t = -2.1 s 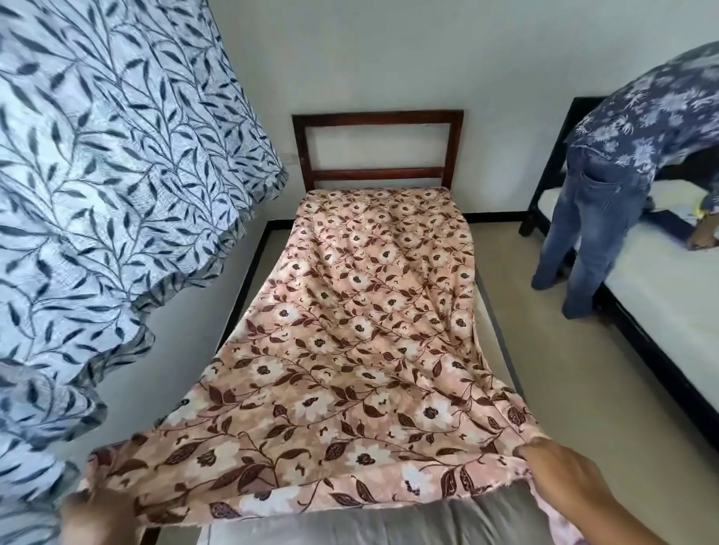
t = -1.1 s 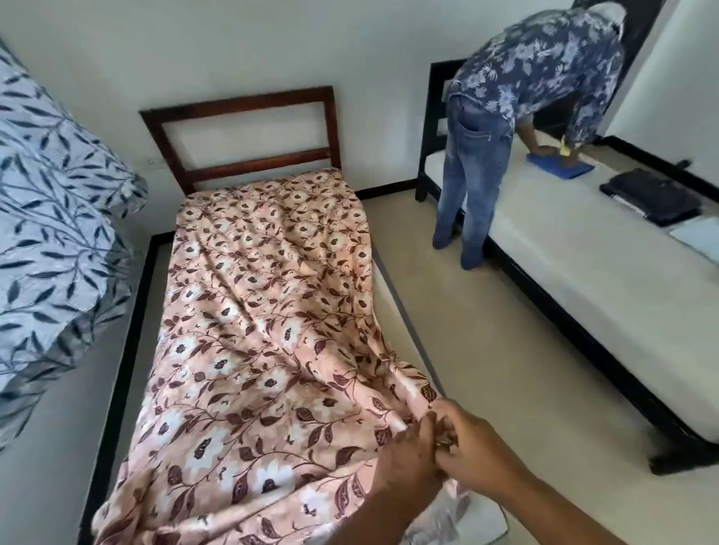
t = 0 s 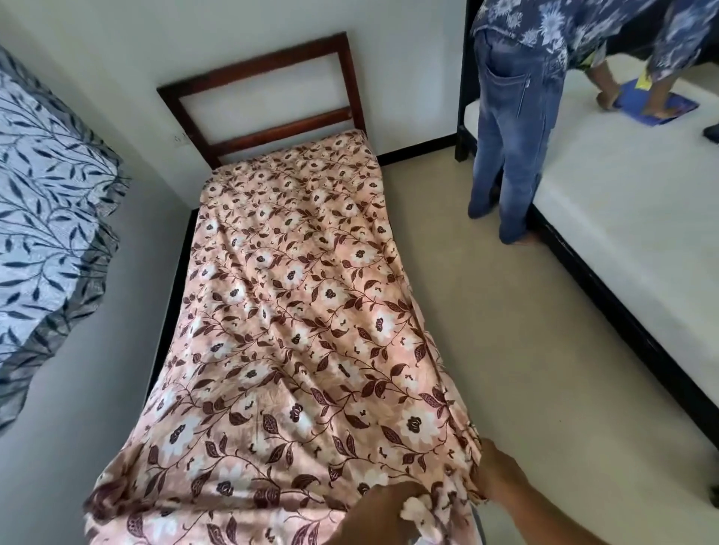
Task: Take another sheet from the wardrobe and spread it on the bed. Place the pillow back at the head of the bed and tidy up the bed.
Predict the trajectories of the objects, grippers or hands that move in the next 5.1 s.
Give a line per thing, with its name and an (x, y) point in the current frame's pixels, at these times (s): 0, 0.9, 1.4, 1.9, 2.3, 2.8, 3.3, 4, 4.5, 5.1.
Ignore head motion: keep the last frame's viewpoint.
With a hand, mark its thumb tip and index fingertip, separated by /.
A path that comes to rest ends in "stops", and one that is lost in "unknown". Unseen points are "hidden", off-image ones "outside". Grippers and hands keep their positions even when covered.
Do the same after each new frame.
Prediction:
pink floral bedsheet: (294, 301) (281, 307) (255, 341) (183, 353) (194, 373) stops
beige pillow: (360, 535) (360, 535) (360, 535) outside outside (227, 544) outside outside outside outside
left hand: (422, 506)/(439, 496) (331, 440)/(331, 435) (307, 424)/(301, 410) (285, 497)/(281, 453) outside/(271, 539) outside outside outside outside outside
right hand: (476, 466)/(481, 445) (414, 399)/(413, 405) (338, 434)/(347, 412) (333, 490)/(365, 460) (353, 524)/(397, 494) outside/(291, 538) outside outside outside (148, 465)/(136, 444)

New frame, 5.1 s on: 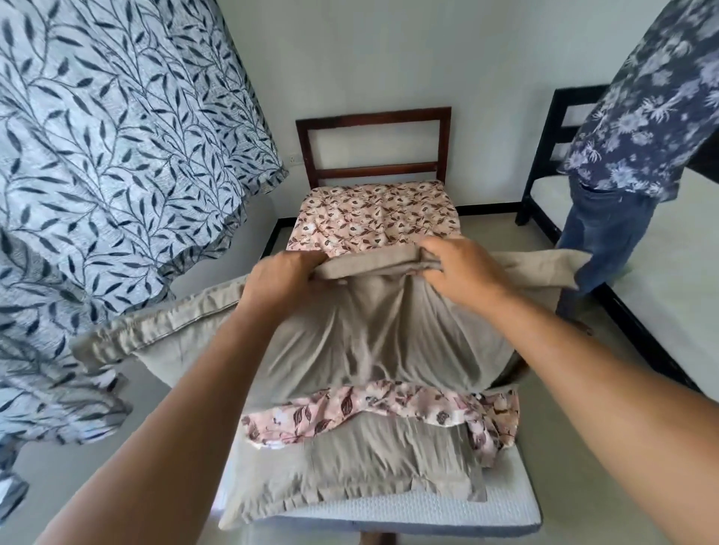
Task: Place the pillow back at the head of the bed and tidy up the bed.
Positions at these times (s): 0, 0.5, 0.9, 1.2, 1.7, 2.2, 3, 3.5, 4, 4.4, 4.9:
pink floral bedsheet: (371, 236) (371, 236) (371, 236) (371, 236) (371, 236) (371, 236) (371, 236) (371, 236) (371, 236) (302, 420) (298, 420)
beige pillow: (354, 326) (361, 264) (353, 285) (359, 329) (381, 391) stops
beige pillow: (354, 461) (354, 461) (354, 461) (354, 461) (360, 423) (357, 439) (330, 374) (368, 307) (363, 331) stops
left hand: (334, 276)/(321, 269) (322, 266)/(325, 252) (329, 284)/(337, 268) (316, 367)/(329, 349) (360, 470)/(359, 450) (342, 468)/(350, 462) (318, 309)/(319, 316) (351, 315)/(353, 313) (330, 386)/(329, 378) (263, 426)/(256, 428) (225, 472)/(227, 454)
right hand: (419, 269)/(414, 257) (402, 249)/(397, 237) (395, 282)/(396, 272) (385, 338)/(380, 336) (404, 467)/(401, 446) (396, 496)/(393, 441) (385, 318)/(380, 318) (394, 323)/(392, 318) (369, 389)/(376, 375) (352, 430)/(352, 406) (320, 471)/(321, 462)

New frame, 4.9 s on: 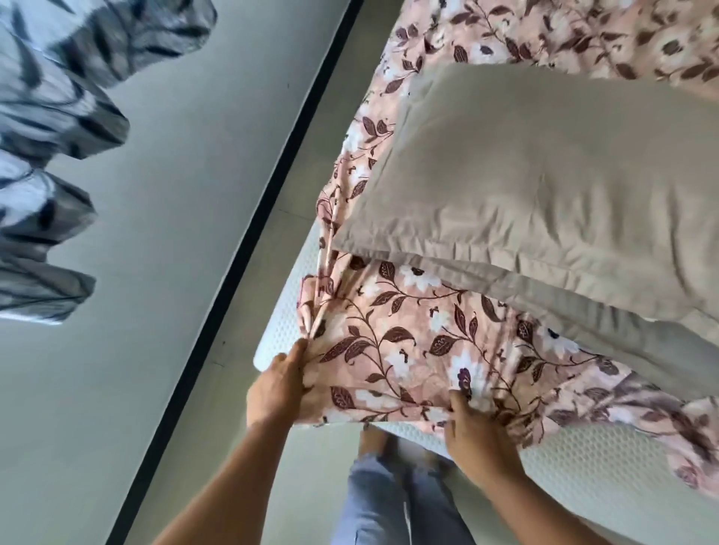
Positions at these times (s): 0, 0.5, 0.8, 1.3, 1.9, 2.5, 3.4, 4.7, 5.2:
pink floral bedsheet: (433, 343) (402, 341) (398, 346) (339, 320) (426, 353) (461, 368) (602, 404) (654, 423) (610, 417)
left hand: (302, 365)/(304, 337) (232, 358)/(237, 339) (268, 307)/(264, 311) (195, 301)/(194, 304) (309, 347)/(304, 317) (544, 500)/(566, 468) outside outside (641, 528)/(647, 487)
right hand: (447, 418)/(446, 398) (392, 439)/(389, 383) (356, 427)/(375, 391) (349, 379)/(333, 324) (452, 435)/(470, 382) (654, 522)/(662, 485) outside outside outside

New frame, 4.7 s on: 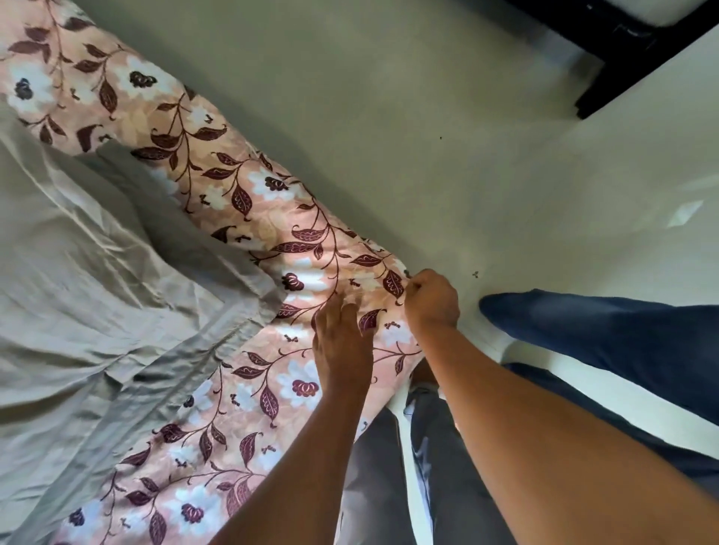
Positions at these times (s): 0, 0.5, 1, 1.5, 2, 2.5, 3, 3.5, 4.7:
pink floral bedsheet: (275, 360) (259, 395) (230, 453) (230, 467) (224, 474) (189, 502) (154, 541) outside outside
left hand: (372, 328)/(355, 305) (361, 410)/(336, 381) (350, 446)/(354, 433) outside/(241, 518) outside outside outside outside unknown
right hand: (413, 282)/(407, 284) (381, 319)/(397, 308) (394, 377)/(384, 369) (370, 458)/(347, 455) (331, 458)/(330, 446) (270, 506)/(257, 492) outside outside outside

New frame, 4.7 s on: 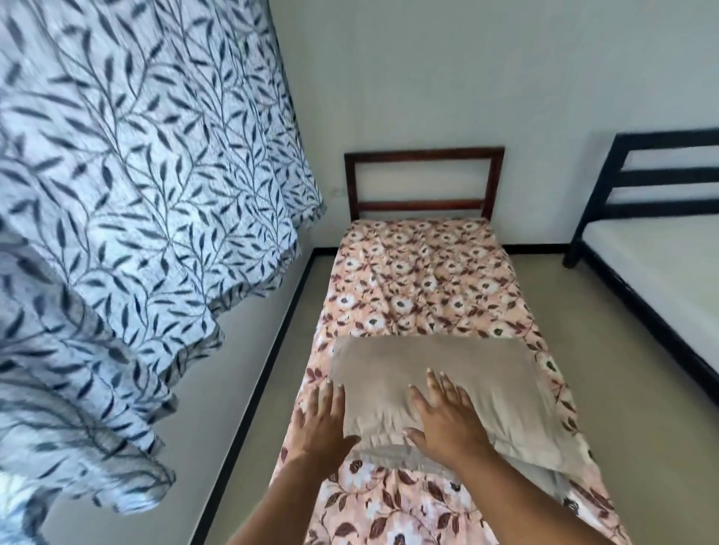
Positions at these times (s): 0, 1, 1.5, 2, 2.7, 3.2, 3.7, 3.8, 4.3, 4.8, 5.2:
left hand: (359, 431)/(337, 381) (274, 360)/(274, 325) (298, 333)/(296, 303) (327, 294)/(332, 274) (340, 277)/(347, 261) (359, 235)/(366, 220) (355, 216)/(356, 209) (354, 212)/(353, 206) (348, 205)/(347, 200) (362, 224)/(366, 219) (365, 236)/(373, 234)
right hand: (403, 425)/(412, 381) (278, 367)/(322, 347) (309, 350)/(342, 331) (325, 307)/(355, 299) (320, 270)/(353, 284) (350, 248)/(376, 244) (363, 205)/(382, 203) (362, 204)/(379, 200) (362, 208)/(379, 208) (368, 227)/(380, 234) (363, 249)/(364, 263)

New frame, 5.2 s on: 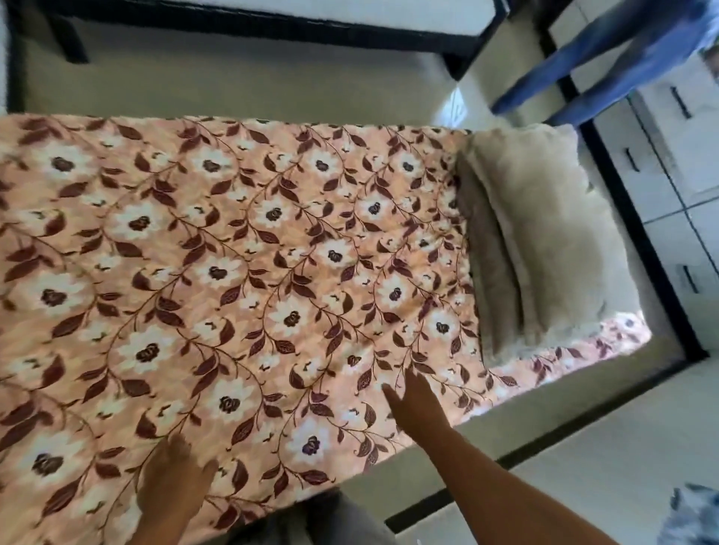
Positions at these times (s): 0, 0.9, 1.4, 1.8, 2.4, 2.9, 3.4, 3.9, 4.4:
pink floral bedsheet: (315, 281) (391, 300) (413, 311) (409, 304) (396, 272) (396, 272) (358, 246) (356, 249) (390, 252)
left hand: (213, 451)/(168, 435) (385, 412)/(385, 412) (402, 443)/(399, 445) (400, 413)/(410, 358) (384, 404)/(380, 348) (342, 322)/(331, 282) (301, 256)/(293, 197) (300, 253)/(288, 225) (427, 311)/(409, 315)
right hand: (384, 386)/(409, 370) (461, 403)/(456, 413) (472, 433)/(469, 443) (434, 397)/(460, 371) (407, 380)/(429, 340) (387, 315)/(404, 276) (371, 289)/(373, 237) (369, 291)/(372, 239) (421, 274)/(425, 249)

